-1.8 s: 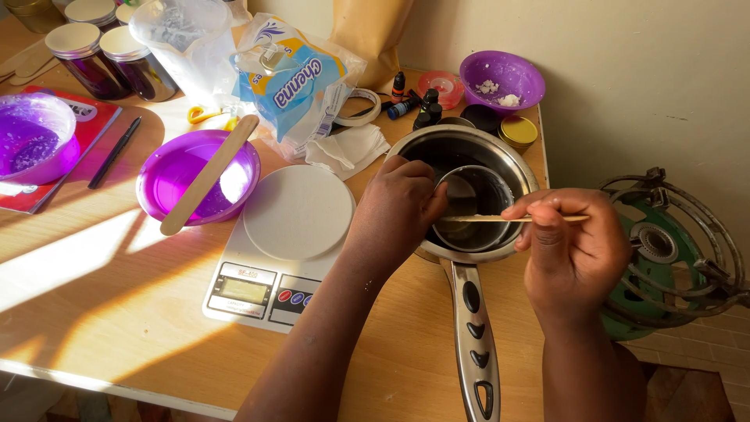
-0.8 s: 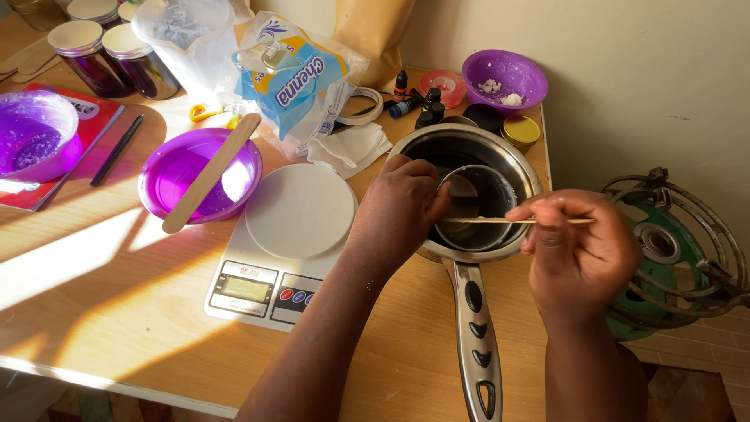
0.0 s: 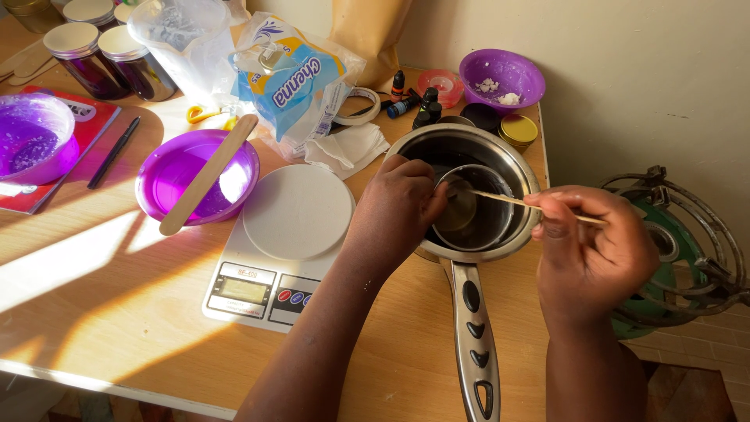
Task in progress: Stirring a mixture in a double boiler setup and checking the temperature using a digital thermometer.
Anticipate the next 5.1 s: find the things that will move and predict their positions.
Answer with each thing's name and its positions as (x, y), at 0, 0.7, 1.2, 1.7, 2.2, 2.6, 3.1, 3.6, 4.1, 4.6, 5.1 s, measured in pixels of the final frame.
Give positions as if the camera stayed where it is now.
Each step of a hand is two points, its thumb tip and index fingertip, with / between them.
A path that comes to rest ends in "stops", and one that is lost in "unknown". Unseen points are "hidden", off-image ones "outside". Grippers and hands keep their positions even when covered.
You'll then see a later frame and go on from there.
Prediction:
wooden stirring stick: (530, 205) (516, 216) (522, 202) (526, 182) (518, 184) (499, 185) (510, 179) (498, 192) (510, 178) (499, 195) (492, 187)
small metal cup: (473, 207) (472, 208) (471, 207) (468, 188) (466, 184) (460, 187) (459, 186) (463, 177) (465, 182) stops
left hand: (449, 187)/(434, 206) (448, 185)/(435, 205) (449, 185)/(434, 207) (450, 160)/(423, 186) (453, 155)/(425, 177) (449, 153)/(429, 170) (449, 152)/(427, 170) (446, 147)/(428, 163) (448, 149)/(428, 166) (443, 156)/(432, 161) (447, 155)/(432, 170)
right hand: (554, 197)/(559, 201) (560, 193)/(539, 193) (570, 205)/(547, 193) (581, 181)/(553, 175) (573, 176)/(546, 173) (554, 177)/(532, 169) (539, 182)/(524, 177) (540, 180)/(520, 177) (555, 183)/(534, 178) (534, 180)/(520, 175) (523, 186)/(509, 176)

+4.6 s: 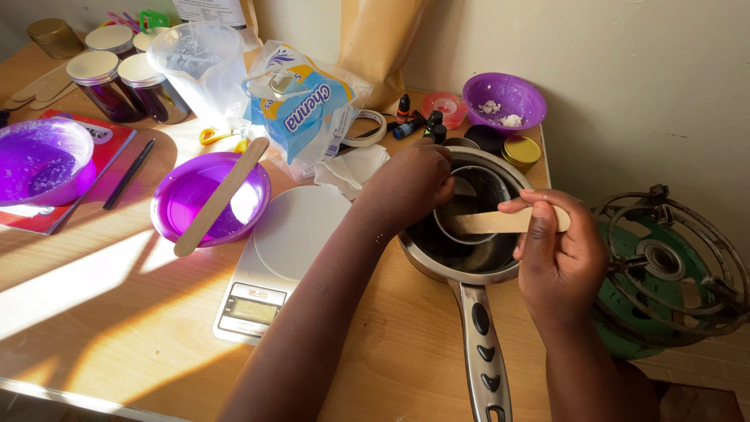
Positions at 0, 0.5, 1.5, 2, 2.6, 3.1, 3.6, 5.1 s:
wooden stirring stick: (506, 222) (500, 214) (537, 209) (512, 214) (517, 212) (549, 215) (511, 220) (500, 220)
right hand: (541, 208)/(527, 202) (531, 214)/(516, 204) (607, 211)/(588, 199) (564, 197)/(542, 193) (555, 207)/(537, 201) (618, 219)/(601, 207) (557, 202)/(537, 197) (541, 206)/(521, 198)

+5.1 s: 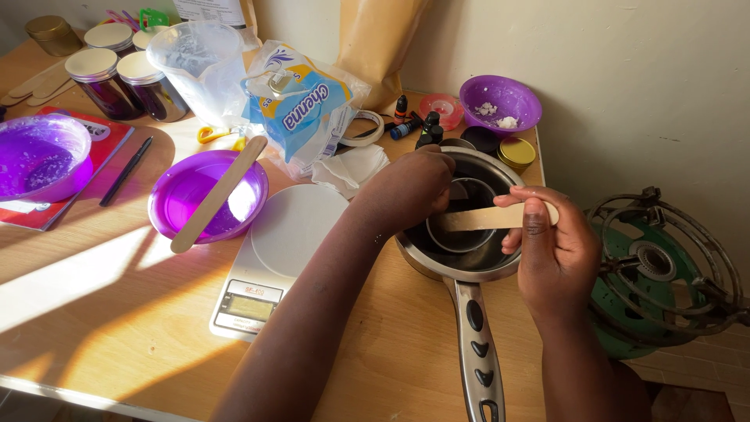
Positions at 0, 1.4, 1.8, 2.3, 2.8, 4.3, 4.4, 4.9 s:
wooden stirring stick: (495, 218) (492, 215) (492, 218) (499, 220) (513, 214) (538, 225) (532, 235) (504, 221)
left hand: (448, 189)/(442, 195) (441, 187)/(436, 193) (447, 186)/(438, 194) (450, 185)/(432, 199) (443, 191)/(431, 196) (437, 189)/(423, 194) stops
right hand: (534, 204)/(515, 196) (539, 203)/(517, 197) (536, 204)/(515, 199) (533, 207)/(516, 203) (559, 207)/(543, 197) (593, 236)/(576, 221) (577, 263)/(561, 243) (534, 256)/(517, 244)

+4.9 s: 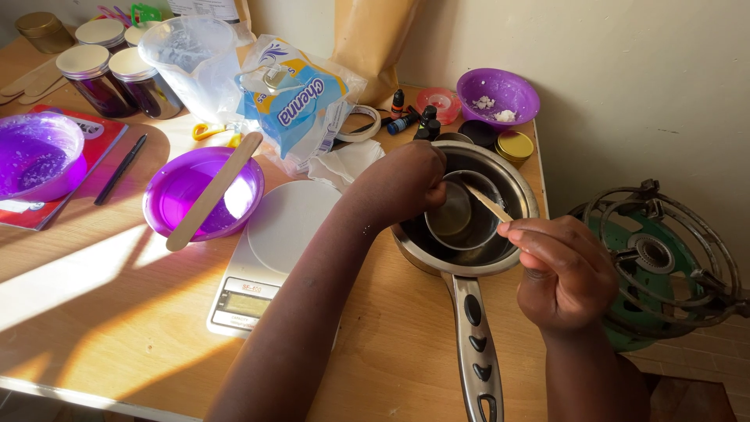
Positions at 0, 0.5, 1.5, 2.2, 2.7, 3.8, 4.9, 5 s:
wooden stirring stick: (502, 215) (513, 207) (510, 223) (504, 222) (509, 208) (499, 208) (519, 210) (516, 209)
small metal cup: (463, 210) (467, 214) (464, 213) (464, 214) (468, 215) (464, 212) (464, 190) (461, 184)
left hand: (437, 186)/(423, 190) (442, 189)/(426, 193) (440, 187)/(425, 191) (454, 179)/(430, 200) (453, 181)/(431, 200) (454, 177)/(429, 198) (427, 176)/(413, 184) (425, 172)/(413, 182)
right hand: (531, 249)/(515, 237) (545, 218)/(528, 207) (541, 218)/(524, 214) (540, 205)/(518, 205) (533, 211)/(519, 212) (526, 209)/(507, 206) (570, 212)/(554, 204) (572, 212)/(555, 204)

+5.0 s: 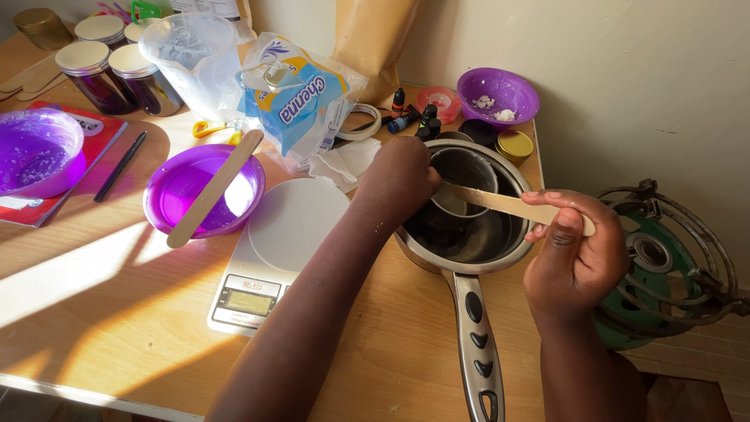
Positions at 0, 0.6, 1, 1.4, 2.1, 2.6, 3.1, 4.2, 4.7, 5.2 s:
wooden stirring stick: (518, 206) (528, 208) (524, 208) (523, 206) (526, 210) (521, 208) (481, 231) (619, 167) (432, 72) (372, 135)
small metal cup: (462, 183) (472, 195) (468, 196) (466, 190) (478, 204) (464, 187) (470, 193) (484, 204) (495, 205) (495, 203)
left hand: (426, 171)/(413, 181) (437, 183)/(421, 192) (435, 183)/(419, 190) (429, 178)/(415, 187) (440, 192)/(427, 199) (427, 175)/(416, 186) (433, 180)/(422, 189) (448, 190)/(437, 205) (449, 196)/(441, 207) (452, 190)/(446, 209)
right hand: (573, 210)/(556, 202) (581, 212)/(564, 201) (575, 211)/(559, 199) (570, 210)/(555, 198) (575, 214)/(556, 201) (571, 211)/(555, 199) (525, 265)/(518, 277) (738, 174)/(713, 150) (466, 11)/(456, 15) (368, 86)/(367, 83)

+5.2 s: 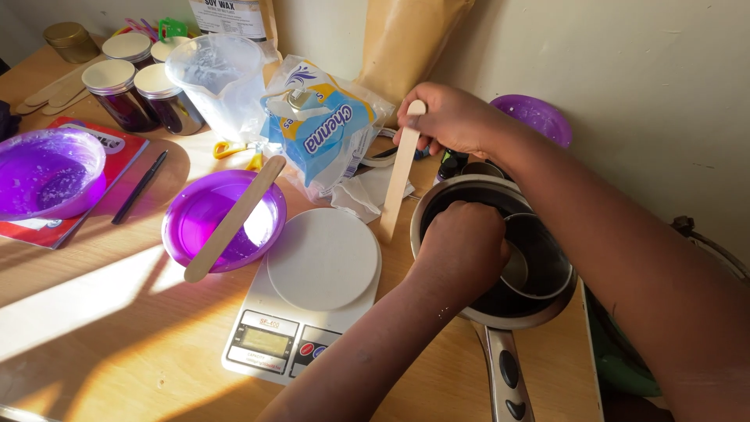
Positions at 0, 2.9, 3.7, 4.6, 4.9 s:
wooden stirring stick: (402, 171) (420, 200) stops
small metal cup: (534, 254) (521, 253) (517, 239) (522, 239) (526, 244)
steel saucepan with long handle: (493, 252) (497, 274) (500, 256) stops
left hand: (486, 234)/(481, 256) (478, 231)/(455, 236) (474, 221)/(452, 234) (392, 225)/(373, 210) (341, 196)/(354, 200)
right hand: (401, 122)/(399, 117) outside (517, 271)/(549, 193) (500, 270)/(525, 199) (503, 276)/(527, 205)

